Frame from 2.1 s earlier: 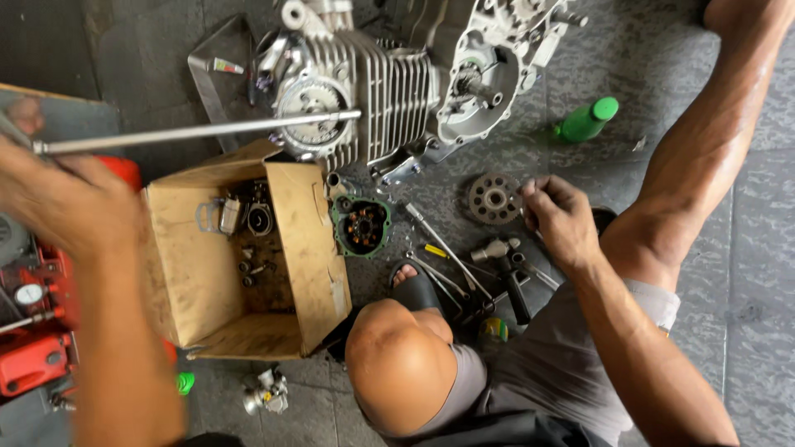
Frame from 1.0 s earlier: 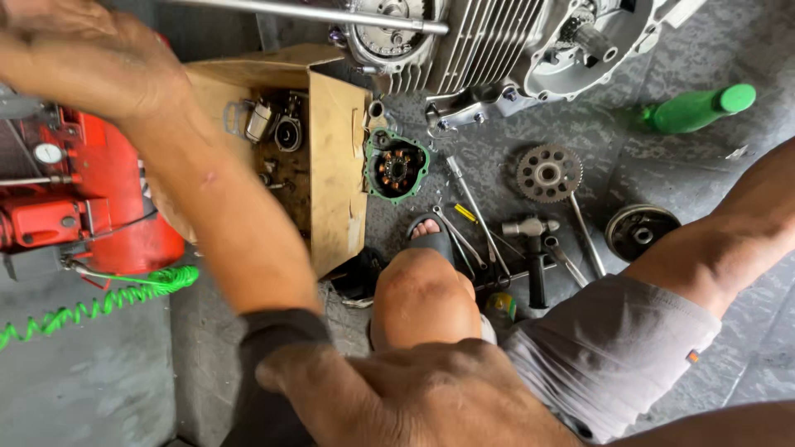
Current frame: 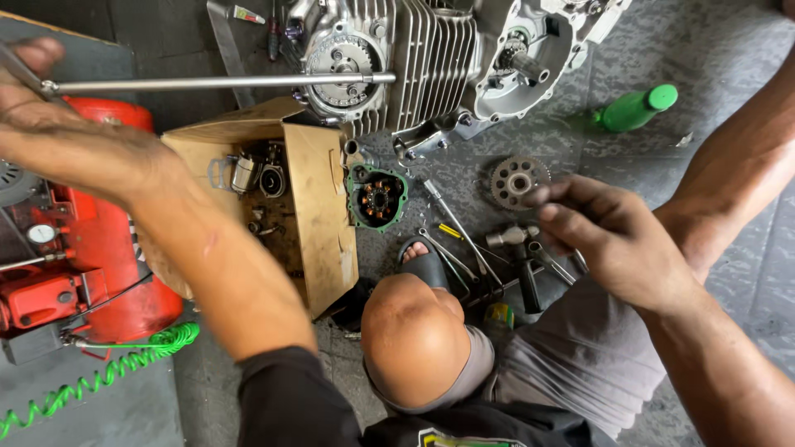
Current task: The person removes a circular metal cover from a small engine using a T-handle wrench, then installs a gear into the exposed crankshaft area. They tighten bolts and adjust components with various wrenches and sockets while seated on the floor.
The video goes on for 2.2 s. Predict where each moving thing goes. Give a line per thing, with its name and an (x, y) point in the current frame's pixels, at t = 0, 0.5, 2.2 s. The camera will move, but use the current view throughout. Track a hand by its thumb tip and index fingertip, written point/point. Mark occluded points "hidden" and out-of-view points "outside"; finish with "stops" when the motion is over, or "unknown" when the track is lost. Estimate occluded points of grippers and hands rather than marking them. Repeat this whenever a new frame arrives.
long silver T-handle socket wrench: (221, 83) (226, 85) (221, 121)
left hand: outside/(32, 80) (16, 61)/(61, 60) (82, 117)/(50, 115)
right hand: (550, 218)/(532, 210) (538, 161)/(524, 160) outside

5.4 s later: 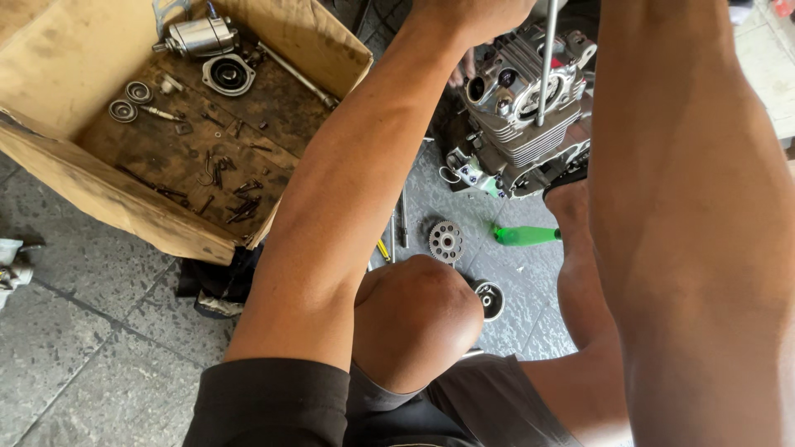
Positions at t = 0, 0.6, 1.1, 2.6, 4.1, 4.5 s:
long silver T-handle socket wrench: (548, 56) (552, 30) (523, 62) (431, 290) (429, 326) (443, 338)
large T-handle wrench with dark socket: hidden hidden hidden hidden (362, 235) (457, 298)
left hand: outside/(490, 26) outside unknown

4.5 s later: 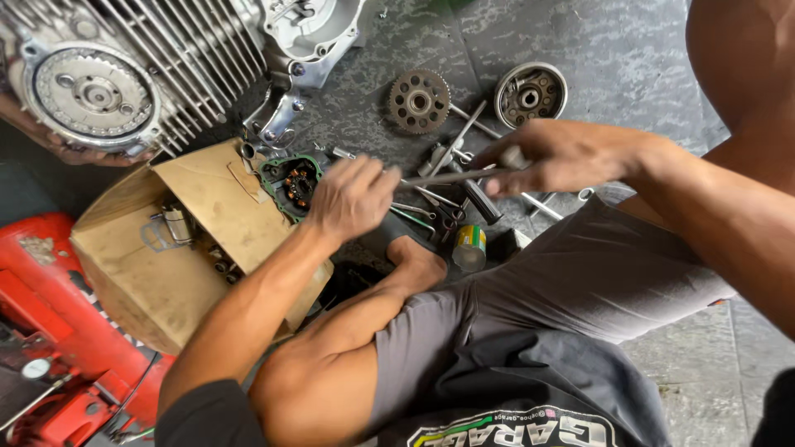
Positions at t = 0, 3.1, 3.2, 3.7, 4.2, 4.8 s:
large T-handle wrench with dark socket: (441, 179) (437, 100) (458, 104) (453, 125) (482, 29) outside
left hand: (383, 184)/(389, 174) (437, 49)/(422, 64) unknown
right hand: (492, 187)/(474, 156) (556, 130)/(554, 122) (549, 140)/(548, 132) (545, 155)/(551, 143) (490, 44)/(493, 36) outside

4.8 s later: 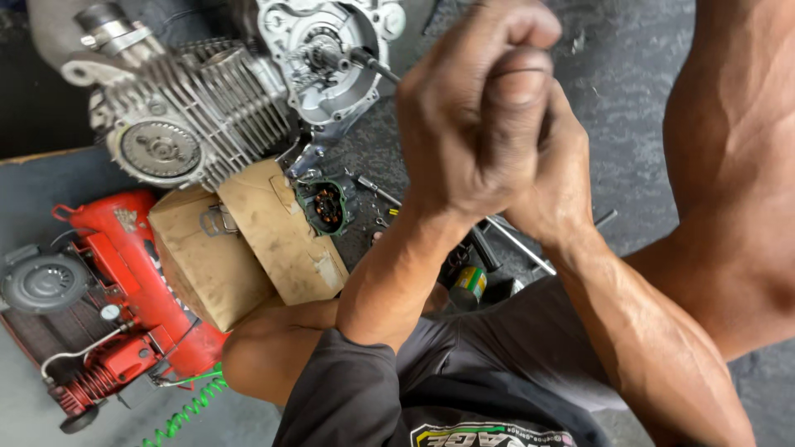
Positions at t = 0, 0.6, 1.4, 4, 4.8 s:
large T-handle wrench with dark socket: (395, 78) (403, 82) (405, 82) hidden (559, 17)
left hand: (519, 75)/(545, 36) outside/(562, 60) outside/(580, 56) (433, 140)/(434, 127) (483, 176)/(505, 176)
right hand: (472, 123)/(502, 77) (485, 129)/(495, 109) (500, 126)/(511, 103) unknown

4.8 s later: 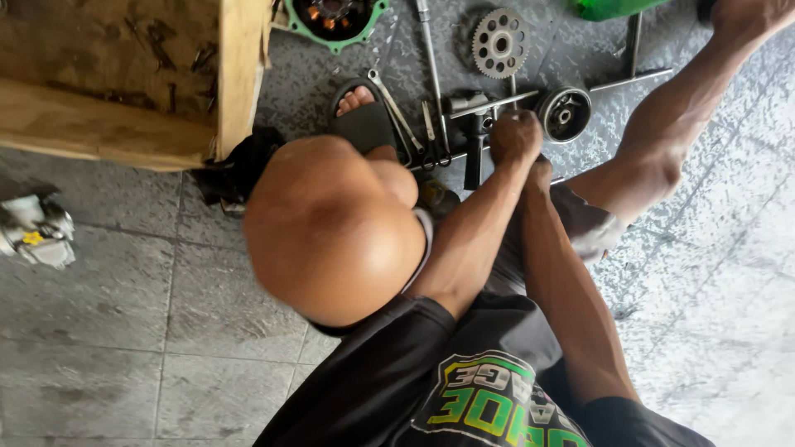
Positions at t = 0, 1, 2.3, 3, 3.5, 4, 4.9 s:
large steel gear with round holes: (501, 43) (501, 43) (501, 43) (501, 43) (501, 43) (498, 45) (528, 16)
left hand: (527, 102)/(524, 114) (515, 87)/(508, 95) outside (365, 9)/outside outside outside outside/(467, 7)
right hand: (507, 143)/(512, 141) (497, 136)/(494, 128) (449, 119)/(445, 107) (448, 114)/(442, 99) (419, 125)/(412, 110) (466, 57)/(499, 41) (497, 77)/(527, 56)

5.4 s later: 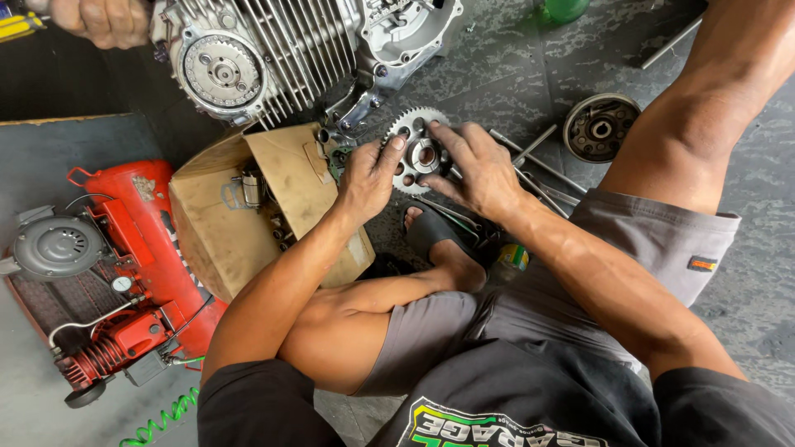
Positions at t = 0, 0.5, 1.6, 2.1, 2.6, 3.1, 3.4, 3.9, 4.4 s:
large steel gear with round holes: (420, 151) (429, 126) outside outside outside (421, 0) outside outside (394, 14)
silver finned motorcycle engine: (304, 50) (304, 50) (304, 50) (312, 21) (315, 20) (314, 20) (310, 23) stops
left hand: (401, 139)/(409, 150) (377, 144)/(382, 153) (180, 95)/(175, 76) (179, 99)/(170, 77) (174, 99)/(169, 79) (185, 95)/(173, 75) (190, 92)/(176, 74) (197, 97)/(179, 80) (182, 113)/(158, 91)
right hand: (425, 181)/(433, 123) (422, 148)/(439, 103) (402, 13)/outside (406, 21)/outside (401, 41)/outside (417, 33)/outside (408, 28)/outside (445, 33)/outside (450, 91)/(459, 81)

